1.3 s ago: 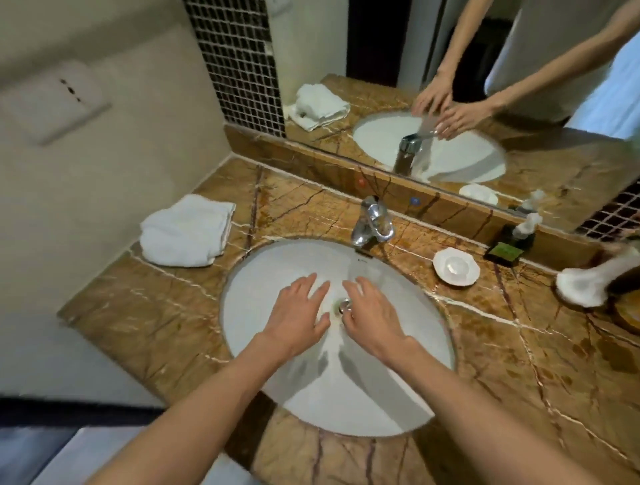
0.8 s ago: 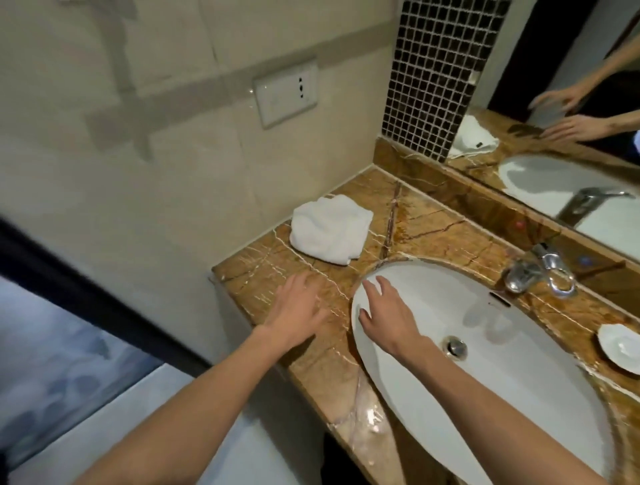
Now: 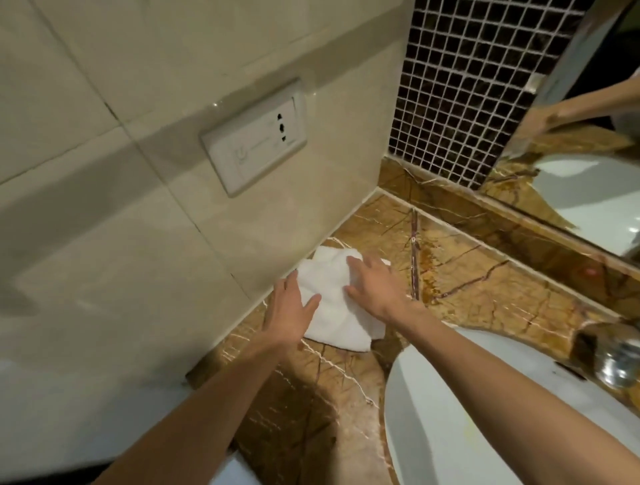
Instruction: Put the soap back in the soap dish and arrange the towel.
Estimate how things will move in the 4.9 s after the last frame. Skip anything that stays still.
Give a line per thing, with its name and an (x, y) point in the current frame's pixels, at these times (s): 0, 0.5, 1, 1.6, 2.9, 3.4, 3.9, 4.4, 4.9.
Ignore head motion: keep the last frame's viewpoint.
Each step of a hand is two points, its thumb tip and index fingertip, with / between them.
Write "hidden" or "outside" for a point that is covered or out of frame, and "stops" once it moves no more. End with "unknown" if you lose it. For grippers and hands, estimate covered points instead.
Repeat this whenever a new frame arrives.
white folded towel: (338, 300) (338, 301) (337, 305) (339, 300) (331, 300) (324, 298) (324, 298) (326, 301) (329, 298)
left hand: (316, 293)/(294, 270) (328, 266)/(320, 264) (336, 281)/(352, 257) (339, 264)/(337, 251) (338, 303)/(334, 268) (343, 314)/(338, 279) (333, 294)/(327, 264) (328, 270)/(326, 260) (334, 268)/(323, 259)
right hand: (346, 285)/(350, 258) (342, 282)/(348, 248) (356, 264)/(340, 263) (351, 268)/(360, 261) (352, 286)/(366, 266) (359, 289)/(363, 262) (341, 280)/(352, 256) (347, 287)/(344, 262) (350, 253)/(353, 267)

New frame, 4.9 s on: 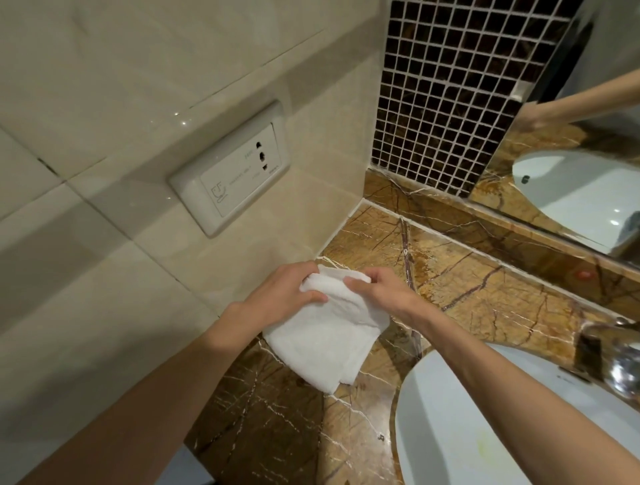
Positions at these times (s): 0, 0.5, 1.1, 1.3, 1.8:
left hand: (329, 296)/(317, 288) (334, 288)/(325, 253) (332, 318)/(330, 286) (329, 326)/(320, 290) (326, 330)/(319, 296)
right hand: (344, 278)/(348, 292) (351, 280)/(353, 266) (335, 314)/(339, 282) (333, 324)/(340, 290) (335, 331)/(339, 298)

